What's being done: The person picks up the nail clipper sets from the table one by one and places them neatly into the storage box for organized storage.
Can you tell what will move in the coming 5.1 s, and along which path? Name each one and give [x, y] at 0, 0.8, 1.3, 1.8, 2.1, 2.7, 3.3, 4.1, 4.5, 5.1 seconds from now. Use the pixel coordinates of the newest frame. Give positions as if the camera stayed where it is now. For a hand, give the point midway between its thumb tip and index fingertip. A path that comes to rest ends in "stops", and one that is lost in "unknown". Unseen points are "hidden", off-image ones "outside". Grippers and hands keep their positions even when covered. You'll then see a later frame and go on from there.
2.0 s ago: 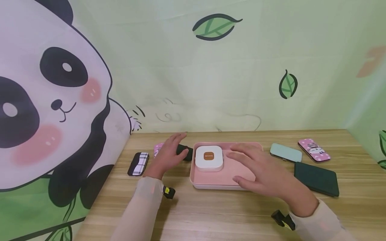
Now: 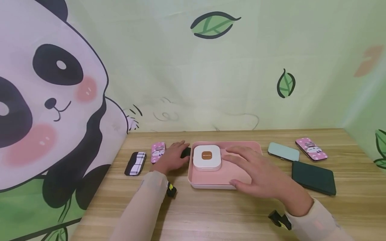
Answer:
left hand: [188, 147] [187, 150] [186, 153] [185, 154] [184, 155] [183, 152] [183, 151] [182, 148] [182, 148] [185, 147]
right hand: [221, 166] [222, 166] [223, 165] [222, 166] [222, 166] [222, 166] [223, 165] [228, 157] [231, 155] [235, 151]

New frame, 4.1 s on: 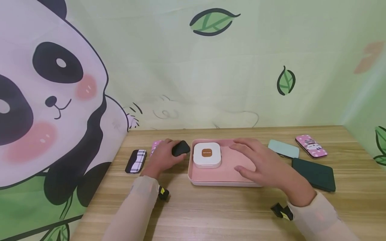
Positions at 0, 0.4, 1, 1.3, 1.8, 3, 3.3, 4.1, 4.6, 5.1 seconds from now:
plain black nail clipper case: [178, 149] [179, 150] [181, 149] [182, 149] [185, 149] [191, 151] [191, 152] [194, 154] stops
left hand: [182, 146] [183, 145] [186, 145] [187, 145] [189, 145] [195, 148] [195, 149] [198, 150] stops
right hand: [228, 154] [231, 152] [235, 148] [236, 146] [238, 146] [244, 138] [244, 139] [248, 139] [251, 143] [251, 148]

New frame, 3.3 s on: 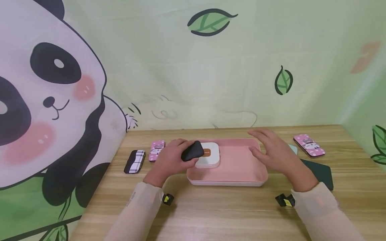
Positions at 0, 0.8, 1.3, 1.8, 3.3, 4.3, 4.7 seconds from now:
plain black nail clipper case: [190, 152] [193, 153] [193, 154] [193, 154] [196, 156] [208, 161] [211, 163]
left hand: [194, 149] [197, 150] [197, 150] [197, 150] [200, 152] [211, 157] [215, 158]
right hand: [243, 139] [246, 139] [249, 142] [249, 148] stops

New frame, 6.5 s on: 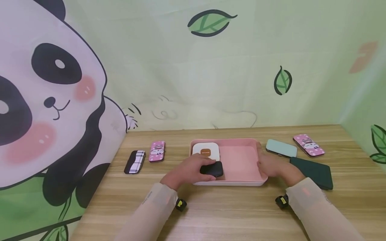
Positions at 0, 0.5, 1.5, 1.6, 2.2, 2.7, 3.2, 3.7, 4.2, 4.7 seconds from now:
left hand: [212, 166] [211, 168] [210, 170] [210, 169] [202, 168] [205, 169] [206, 170] [204, 166] [203, 168] [197, 157]

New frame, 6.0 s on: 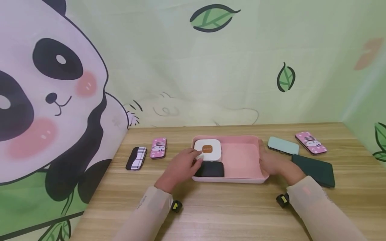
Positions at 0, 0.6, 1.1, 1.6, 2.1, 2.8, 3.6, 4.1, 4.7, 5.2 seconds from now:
left hand: [200, 154] [201, 150] [201, 144] [202, 141] [203, 142] [201, 144] [191, 139] [179, 131] [168, 128] [167, 128]
right hand: [252, 146] [252, 146] [250, 145] [250, 135] [253, 132] [252, 140] [251, 142] [243, 146] [234, 154] [229, 159]

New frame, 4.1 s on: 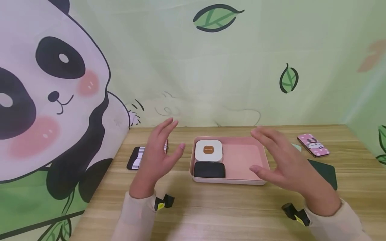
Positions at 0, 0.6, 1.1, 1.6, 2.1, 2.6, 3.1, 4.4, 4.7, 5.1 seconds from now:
left hand: [180, 132] [170, 128] [168, 128] [165, 130] [167, 134] [165, 133] [165, 139] [164, 145] stops
right hand: [245, 148] [235, 155] [230, 160] [228, 162] [224, 165] [223, 166] [221, 167] [223, 167] stops

